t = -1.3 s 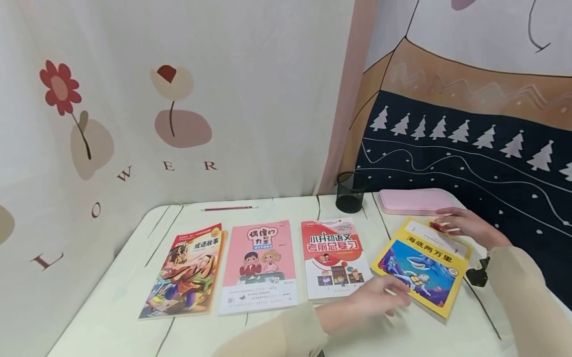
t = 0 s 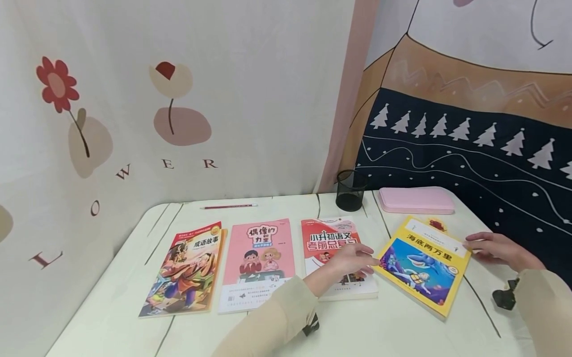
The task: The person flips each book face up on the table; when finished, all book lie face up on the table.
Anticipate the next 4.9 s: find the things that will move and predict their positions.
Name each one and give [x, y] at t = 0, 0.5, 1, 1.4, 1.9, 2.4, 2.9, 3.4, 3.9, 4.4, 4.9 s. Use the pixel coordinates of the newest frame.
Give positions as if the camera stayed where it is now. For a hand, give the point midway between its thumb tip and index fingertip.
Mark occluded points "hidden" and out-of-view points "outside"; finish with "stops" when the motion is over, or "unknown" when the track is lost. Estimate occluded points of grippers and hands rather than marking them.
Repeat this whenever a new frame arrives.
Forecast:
left hand: [370, 259] [371, 260] [371, 262] [373, 268] [379, 280] [381, 283] [382, 283] [382, 283] [357, 275] [296, 258] [239, 231]
right hand: [460, 243] [463, 248] [461, 250] [452, 243] [434, 233] [421, 228] [414, 224] [415, 224] [425, 230] [426, 230] [425, 216]

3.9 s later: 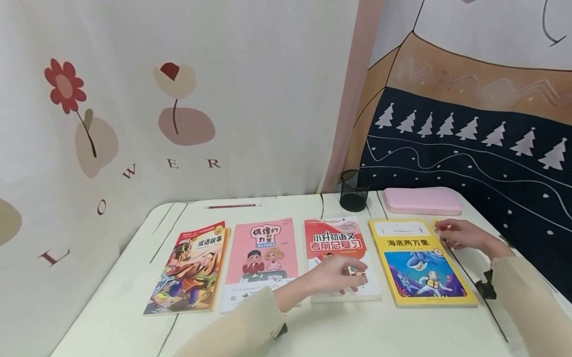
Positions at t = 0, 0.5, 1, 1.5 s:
left hand: [360, 277] [298, 259] [242, 231] [216, 231]
right hand: [430, 231] [432, 231] [430, 217] [422, 212]

